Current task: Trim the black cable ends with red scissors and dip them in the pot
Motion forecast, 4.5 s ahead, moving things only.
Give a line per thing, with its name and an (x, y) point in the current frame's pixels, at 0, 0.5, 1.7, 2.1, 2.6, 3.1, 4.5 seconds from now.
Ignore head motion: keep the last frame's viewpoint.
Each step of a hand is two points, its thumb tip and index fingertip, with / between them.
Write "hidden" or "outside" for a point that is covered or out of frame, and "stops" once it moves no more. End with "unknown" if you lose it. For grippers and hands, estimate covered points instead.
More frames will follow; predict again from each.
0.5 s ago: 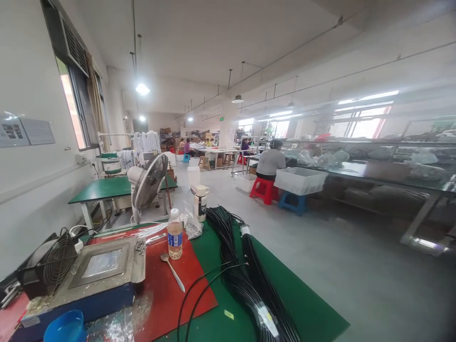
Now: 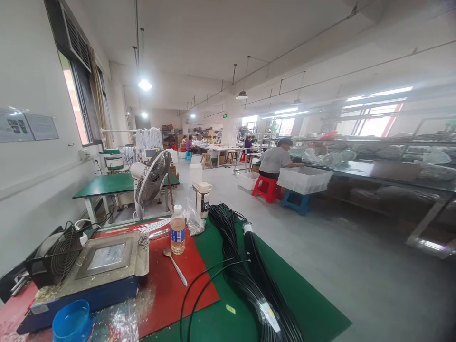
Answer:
right hand: (186, 335)/outside outside outside outside outside outside outside

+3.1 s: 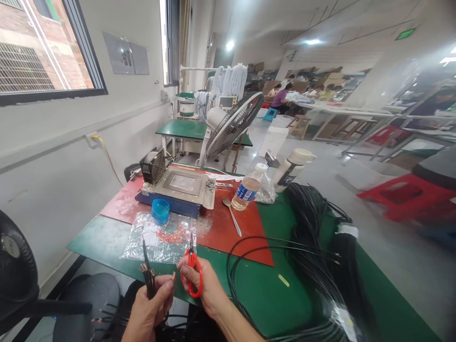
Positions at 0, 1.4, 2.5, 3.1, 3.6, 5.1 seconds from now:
red scissors: (192, 270) (192, 282) (185, 265) (186, 270) stops
bunch of black cables: (149, 280) (151, 262) (149, 272) (151, 274) (152, 275) (154, 277)
black cable with stripped end: (172, 282) (168, 266) (171, 277) (171, 281) stops
left hand: (176, 277)/(175, 280) (173, 259)/(171, 259) (171, 274)/(172, 271) (172, 272)/(176, 280) stops
right hand: (180, 267)/(178, 269) (179, 283)/(199, 286) (174, 259)/(176, 272) (177, 257)/(178, 277) (175, 259)/(178, 277) (176, 264)/(180, 278)

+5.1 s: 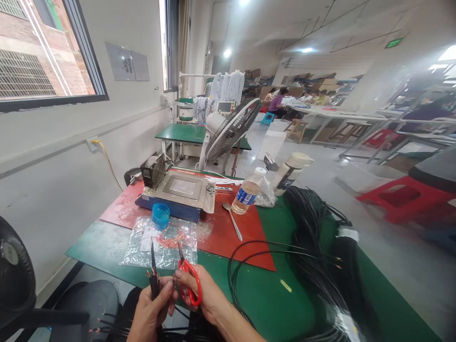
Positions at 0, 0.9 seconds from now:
red scissors: (188, 278) (171, 300)
bunch of black cables: (155, 284) (144, 282)
black cable with stripped end: (172, 288) (162, 298)
left hand: (175, 281)/(178, 284) (164, 274)/(168, 279)
right hand: (177, 270)/(181, 284) (169, 302)/(162, 295)

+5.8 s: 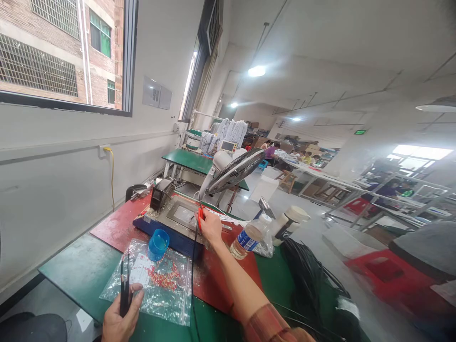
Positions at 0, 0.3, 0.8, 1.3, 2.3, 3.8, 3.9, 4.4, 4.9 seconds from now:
red scissors: (201, 217) (206, 233) outside (186, 337) outside outside (194, 337) (192, 326) (194, 327)
bunch of black cables: hidden (122, 304) (135, 320) (134, 326) (141, 332) (142, 328) (143, 329) stops
black cable with stripped end: (192, 276) (180, 291) (158, 334) (156, 327) (164, 332) (163, 327) (164, 328) (169, 338) (169, 336)
right hand: (198, 213)/(199, 219) (198, 225)/(197, 226) (169, 337)/(160, 322) (183, 331)/(185, 320) outside/(187, 331) (182, 331)/outside (182, 326)/outside (177, 320)/(173, 326) (180, 319)/(175, 325)

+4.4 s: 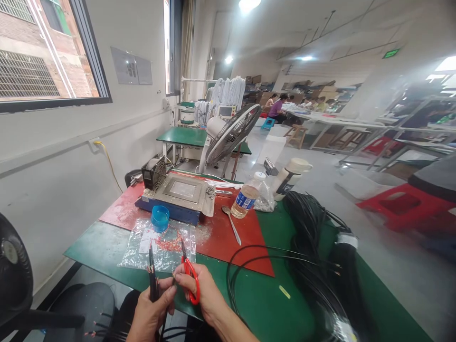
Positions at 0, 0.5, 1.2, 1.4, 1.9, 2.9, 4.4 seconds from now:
red scissors: (190, 276) (191, 276) (189, 277) (189, 281) (194, 287) (337, 276) (192, 307)
black cable with stripped end: (172, 287) (171, 286) (173, 287) (172, 285) (174, 287) (156, 277) (152, 276)
black cable with stripped end: (256, 246) (256, 246) (256, 246) (256, 246) (256, 246) (256, 248) (170, 291)
left hand: (176, 283)/(176, 279) (176, 283)/(174, 279) (179, 285)/(177, 283) (176, 280)/(173, 279) (179, 286)/(173, 283) (166, 281)/(168, 283) (170, 278)/(170, 281)
right hand: (175, 274)/(175, 278) (176, 273)/(177, 277) (179, 275)/(179, 278) (176, 280)/(178, 284) (178, 283)/(180, 287) (315, 261)/(321, 266) (182, 309)/(194, 312)

